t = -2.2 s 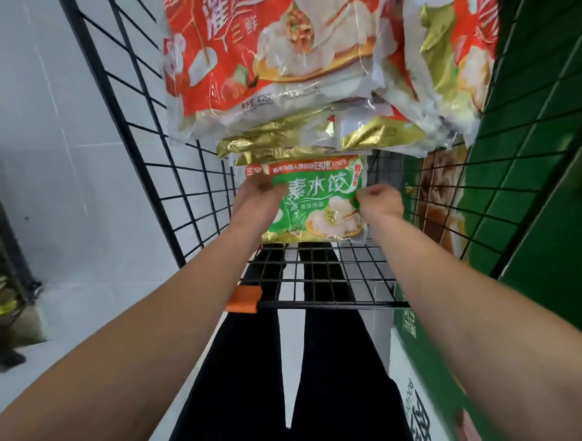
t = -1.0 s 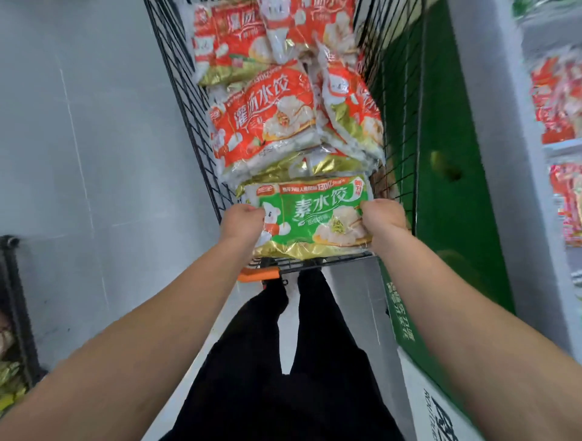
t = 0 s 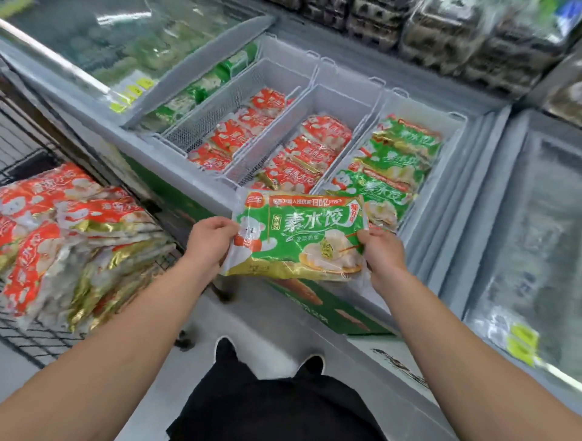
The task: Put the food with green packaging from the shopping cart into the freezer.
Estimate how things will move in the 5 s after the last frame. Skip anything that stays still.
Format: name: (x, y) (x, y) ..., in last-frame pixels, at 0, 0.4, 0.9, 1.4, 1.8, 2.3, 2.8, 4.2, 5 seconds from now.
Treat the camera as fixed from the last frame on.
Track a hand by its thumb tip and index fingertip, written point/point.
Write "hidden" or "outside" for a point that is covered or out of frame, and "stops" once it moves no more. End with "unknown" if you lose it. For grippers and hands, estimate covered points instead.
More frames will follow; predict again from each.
green dumpling bag: (296, 234) (360, 205) (391, 171) (396, 167) (398, 163) stops
black wire shopping cart: (64, 227) (64, 227) (64, 227) (64, 227) (64, 227) (64, 227) (56, 231) (26, 229) (26, 229)
left hand: (236, 231)/(242, 234) (320, 174)/(322, 177) (367, 128)/(369, 128) (368, 143)/(363, 143) (351, 157)/(345, 154) (240, 220)/(236, 212) (122, 308)/(116, 301) (96, 295)/(98, 295) (110, 293)/(106, 299)
right hand: (357, 235)/(352, 235) (427, 209)/(425, 207) (440, 157)/(434, 158) (414, 162)/(422, 162) (388, 177)/(393, 171) (287, 221)/(286, 209) (167, 274)/(165, 265) (137, 259)/(139, 261) (157, 261)/(163, 263)

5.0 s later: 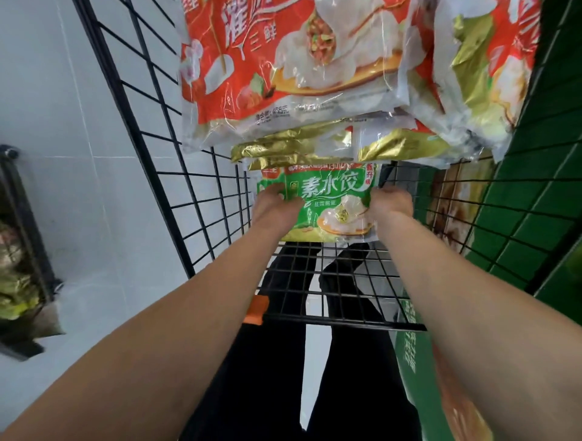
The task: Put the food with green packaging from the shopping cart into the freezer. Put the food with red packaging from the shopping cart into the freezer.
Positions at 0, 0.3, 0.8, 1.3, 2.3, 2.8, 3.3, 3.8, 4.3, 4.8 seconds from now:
green dumpling bag: (320, 200) (325, 203) (348, 205) (414, 265) outside outside outside outside hidden hidden
black wire shopping cart: (336, 95) (336, 95) (336, 95) (336, 95) (336, 95) (336, 95) (336, 95) (336, 95) (396, 31) outside
left hand: (298, 196)/(284, 182) (293, 197)/(288, 187) (282, 198)/(288, 202) (311, 206)/(314, 241) outside outside outside outside (315, 347)/(318, 319) (312, 306)/(317, 299)
right hand: (376, 192)/(375, 194) (392, 196)/(386, 194) (415, 204)/(417, 199) (532, 294)/(502, 293) outside outside outside outside (405, 355)/(400, 313) (436, 332)/(404, 310)

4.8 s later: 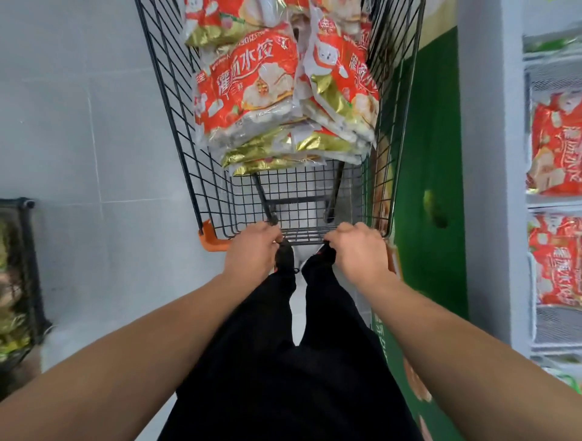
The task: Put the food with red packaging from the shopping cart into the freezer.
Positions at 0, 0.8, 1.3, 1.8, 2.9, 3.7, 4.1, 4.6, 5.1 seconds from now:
black wire shopping cart: (286, 77) (261, 19) outside outside stops
red dumpling bag with gold edge: (342, 77) (342, 77) (342, 77) (342, 77) outside outside outside outside (537, 279)
left hand: (274, 242)/(277, 240) (248, 162)/(252, 164) (244, 131)/(248, 134) outside outside outside outside outside (569, 253)/(575, 248)
right hand: (350, 248)/(332, 241) (313, 154)/(306, 158) (308, 120)/(299, 129) (323, 47)/(318, 49) outside outside outside outside (572, 322)/(565, 316)

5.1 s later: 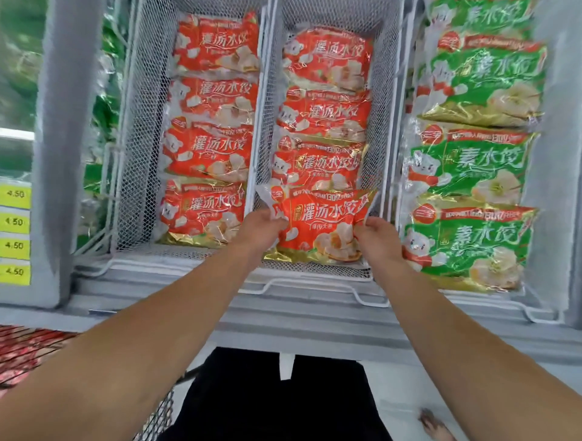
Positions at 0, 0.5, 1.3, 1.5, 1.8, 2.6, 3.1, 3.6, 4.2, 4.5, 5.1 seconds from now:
red dumpling bag with gold edge: (318, 223) (310, 232) (306, 225) stops
red dumpling bag: outside outside outside outside outside outside (15, 437) outside outside (249, 362) (331, 194)
left hand: (287, 222)/(285, 211) (276, 236)/(267, 220) outside outside outside outside outside outside outside (152, 409)/(170, 415) (262, 179)/(266, 186)
right hand: (353, 227)/(349, 227) (339, 238)/(339, 224) outside outside outside outside outside outside (144, 430)/outside (326, 313)/(326, 328) (394, 188)/(390, 202)

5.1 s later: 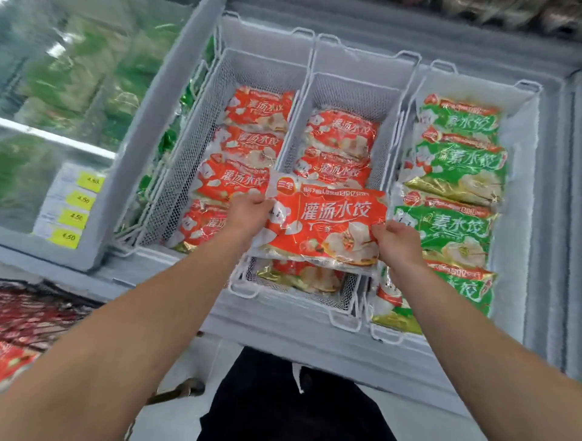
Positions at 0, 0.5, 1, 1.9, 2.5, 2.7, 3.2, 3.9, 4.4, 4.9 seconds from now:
red dumpling bag: (323, 223) (328, 200) (325, 199) stops
red dumpling bag: (3, 348) (3, 348) (3, 348) (3, 348) (3, 348) (3, 348) (3, 348) outside outside outside
left hand: (272, 201)/(275, 208) (291, 176)/(292, 186) (303, 203)/(303, 207) (105, 418)/(105, 398) outside outside outside outside outside outside
right hand: (372, 227)/(368, 238) (349, 197)/(349, 195) (333, 209)/(344, 202) (182, 382)/(176, 347) outside outside outside outside outside outside

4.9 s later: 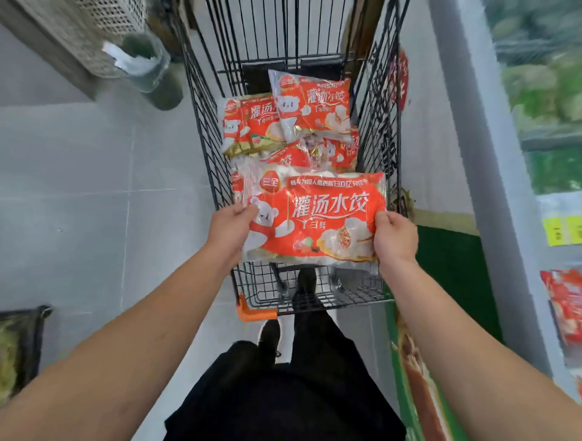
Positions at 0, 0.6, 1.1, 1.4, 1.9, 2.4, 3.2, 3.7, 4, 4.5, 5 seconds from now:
red dumpling bag: (314, 216) (434, 358) outside outside outside outside outside outside outside hidden hidden
left hand: (260, 205)/(260, 214) (390, 332)/(387, 346) outside outside outside outside outside outside (474, 359)/(471, 334) (295, 254)/(291, 239) (268, 198)/(260, 193)
right hand: (380, 212)/(365, 223) outside outside outside outside outside outside outside (513, 400)/(524, 370) (356, 287)/(370, 266) (315, 205)/(324, 192)

